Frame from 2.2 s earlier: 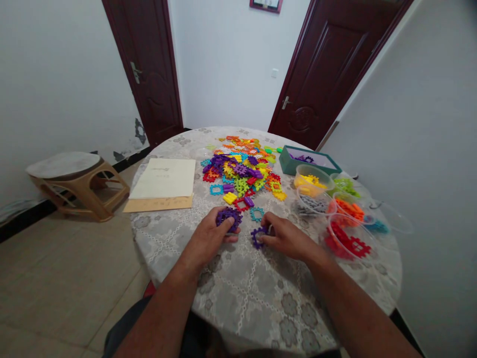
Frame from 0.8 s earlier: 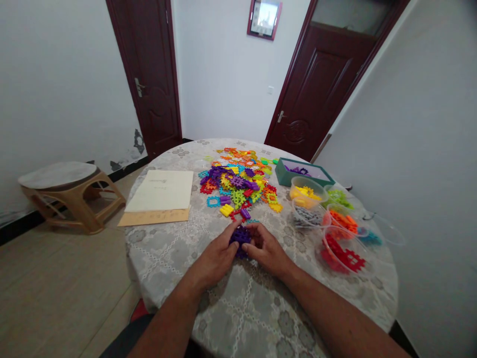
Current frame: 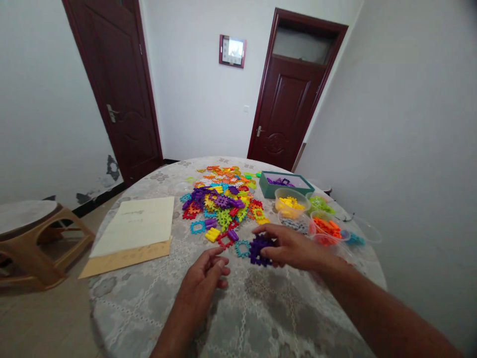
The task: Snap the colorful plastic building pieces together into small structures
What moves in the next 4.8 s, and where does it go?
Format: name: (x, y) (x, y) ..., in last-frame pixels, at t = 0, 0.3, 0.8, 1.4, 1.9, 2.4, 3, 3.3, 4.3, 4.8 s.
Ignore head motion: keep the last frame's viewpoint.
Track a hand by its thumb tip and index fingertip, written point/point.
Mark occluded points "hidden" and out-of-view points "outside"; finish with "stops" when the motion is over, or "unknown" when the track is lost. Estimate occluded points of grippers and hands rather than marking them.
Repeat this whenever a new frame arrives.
stack of purple gear pieces: (260, 250) (277, 178) hidden hidden hidden hidden hidden hidden hidden hidden
red square lattice piece: (341, 270) (341, 270) (341, 270) (341, 270) (341, 270) outside (312, 350) (312, 336) hidden hidden
left hand: (226, 257)/(225, 251) (225, 260)/(225, 256) (224, 261)/(227, 258) (224, 261)/(224, 258) (266, 326)/(274, 295) outside (301, 342)/(309, 348) (294, 334)/(302, 340) (286, 327)/(295, 333) (289, 328)/(295, 332)
right hand: (262, 249)/(252, 232) (276, 184)/(276, 176) (264, 189)/(261, 185) (251, 216)/(249, 216) (262, 203)/(259, 202) (339, 303)/(325, 295) (318, 333)/(306, 326) (327, 324)/(321, 324) (301, 254)/(293, 238) (327, 270)/(326, 269)

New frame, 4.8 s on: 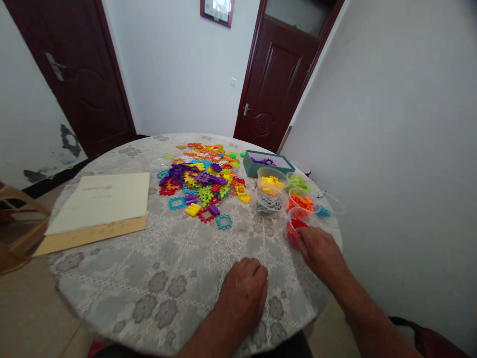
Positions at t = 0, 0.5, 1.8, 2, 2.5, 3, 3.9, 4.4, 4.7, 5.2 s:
teal square frame piece: (224, 221) (224, 221) (329, 191) (330, 195) (322, 202) stops
handful of mixed-color building pieces: hidden hidden hidden hidden (207, 192) (207, 193) (220, 235) (228, 238) (225, 238) (223, 238)
left hand: (260, 283)/(264, 285) (216, 226)/(218, 227) (205, 229)/(208, 227) (197, 225)/(200, 223) (194, 230)/(192, 215) (194, 236)/(191, 216) (208, 245)/(203, 231) (222, 261)/(225, 238) (220, 262)/(219, 244) (213, 250)/(211, 233)
right hand: (296, 236)/(295, 236) (233, 230)/(227, 217) (331, 193)/(326, 190) (335, 196)/(333, 197) (258, 197)/(253, 189) (205, 177)/(216, 176) (216, 221)/(218, 221) (196, 195)/(197, 190) (190, 217)/(191, 210) (217, 220)/(211, 219)

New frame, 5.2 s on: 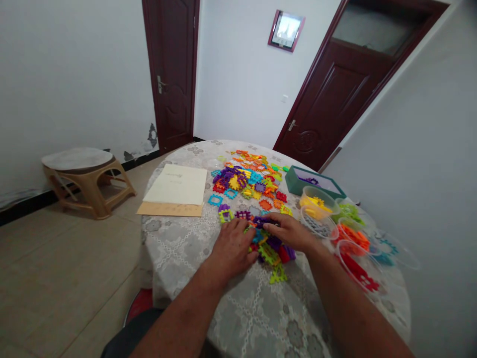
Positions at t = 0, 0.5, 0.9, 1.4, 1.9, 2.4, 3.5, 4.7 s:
handful of mixed-color building pieces: (267, 245) (270, 246) (273, 247) (267, 239) (273, 237) (266, 240) hidden hidden
bunch of purple ridged pieces: hidden hidden hidden (286, 233) (293, 232) (275, 235) (257, 234) (242, 223)
left hand: (256, 253)/(256, 237) (248, 239)/(253, 234) (265, 271)/(275, 248) (258, 255)/(261, 229) (267, 265)/(273, 248) (260, 252)/(264, 237) (266, 236)/(262, 231) (240, 213)/(245, 213)
right hand: (265, 226)/(258, 222) (289, 235)/(282, 229) (287, 257)/(283, 236) (284, 238)/(278, 225) (291, 234)/(282, 221) (276, 241)/(271, 226) (266, 252)/(271, 225) (263, 259)/(258, 249)

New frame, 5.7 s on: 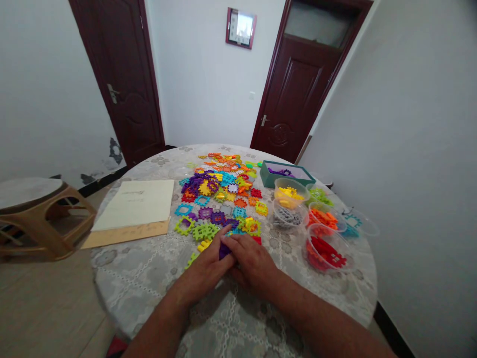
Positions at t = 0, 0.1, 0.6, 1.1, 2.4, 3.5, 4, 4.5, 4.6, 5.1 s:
bunch of purple ridged pieces: (225, 250) (223, 249) (269, 186) (273, 172) hidden hidden hidden hidden hidden hidden
bunch of purple square gear pieces: (220, 219) (220, 219) (220, 219) (220, 219) (220, 219) (212, 212) (262, 178) (280, 172) hidden hidden
left hand: (237, 250)/(233, 226) (236, 249)/(232, 226) (207, 225)/(208, 222) (199, 224)/(203, 224) (182, 226)/(182, 224) (185, 228)/(185, 224) (184, 229)/(183, 227) (186, 230)/(186, 227) (188, 230)/(189, 227) (202, 230)/(203, 228)
right hand: (227, 265)/(220, 240) (227, 264)/(219, 240) (266, 194)/(262, 186) (274, 163)/(275, 161) (221, 223)/(222, 221) (210, 217)/(211, 213) (257, 183)/(259, 181) (278, 167)/(278, 162) (272, 169)/(271, 165) (260, 263)/(251, 247)

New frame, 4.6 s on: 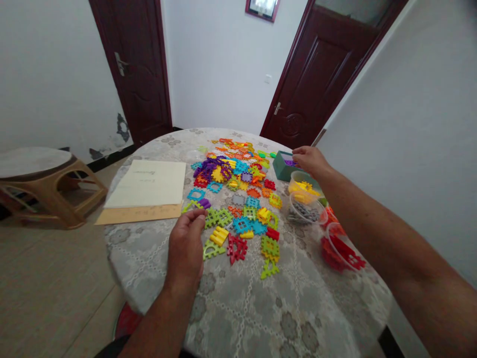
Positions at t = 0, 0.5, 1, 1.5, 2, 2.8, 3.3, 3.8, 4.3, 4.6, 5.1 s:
lime green lattice pieces: (270, 247) (270, 247) (277, 229) (284, 222) (240, 238) (247, 242) (247, 241) (235, 228) stops
lime green triangle piece: (269, 270) (269, 270) (269, 270) (269, 270) (269, 268) (257, 248) hidden hidden hidden hidden hidden
yellow square gear piece: hidden hidden (272, 234) (272, 234) (272, 234) (272, 234) (272, 234) (272, 234) (270, 238) (270, 242) (271, 244)
left hand: (203, 217)/(204, 213) (219, 219)/(219, 217) (224, 222)/(224, 223) (237, 230)/(234, 225) (244, 235)/(240, 237) (254, 249)/(250, 229) (250, 241)/(249, 228) (239, 231)/(235, 216) (241, 235)/(235, 216) stops
right hand: (291, 161)/(290, 157) (275, 257)/(266, 240) (279, 237)/(276, 237) (282, 229)/(283, 233) (272, 279)/(261, 261) (264, 258)/(260, 246) (263, 244)/(257, 230) (269, 230)/(269, 226) (272, 233)/(267, 233) (274, 234)/(269, 236) (277, 235)/(272, 224)

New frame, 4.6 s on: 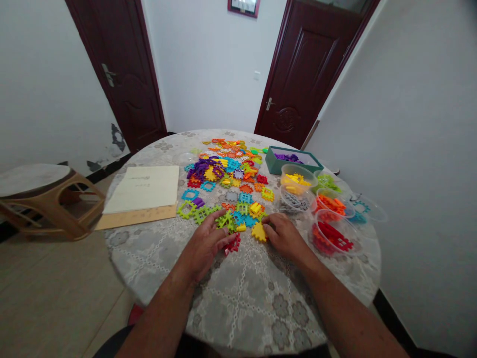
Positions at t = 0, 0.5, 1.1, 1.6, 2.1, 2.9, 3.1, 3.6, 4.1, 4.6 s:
lime green lattice pieces: (226, 222) (225, 219) (223, 220) (225, 221) (187, 215) (194, 216) (195, 216) (195, 216) (203, 215) (214, 217)
lime green square piece: hidden (268, 222) (269, 222) (232, 215) hidden hidden hidden hidden hidden hidden
red open frame pieces: (232, 244) (232, 244) (232, 244) (232, 244) (229, 242) (230, 241) (230, 239) (230, 240) (315, 216) (341, 231)
left hand: (231, 227)/(227, 211) (230, 226)/(226, 210) (227, 227)/(225, 210) (231, 228)/(228, 209) (190, 218)/(183, 203) (198, 220)/(193, 204) (199, 220)/(194, 203) (199, 220)/(194, 203) (207, 218)/(203, 203) (214, 220)/(211, 207)
right hand: (265, 225)/(261, 227) (270, 226)/(265, 216) (273, 220)/(271, 218) (237, 218)/(236, 215) (230, 255)/(232, 247) (238, 239)/(237, 238) (233, 244)/(236, 235) (235, 239)/(233, 236) (310, 210)/(313, 217) (353, 223)/(348, 223)

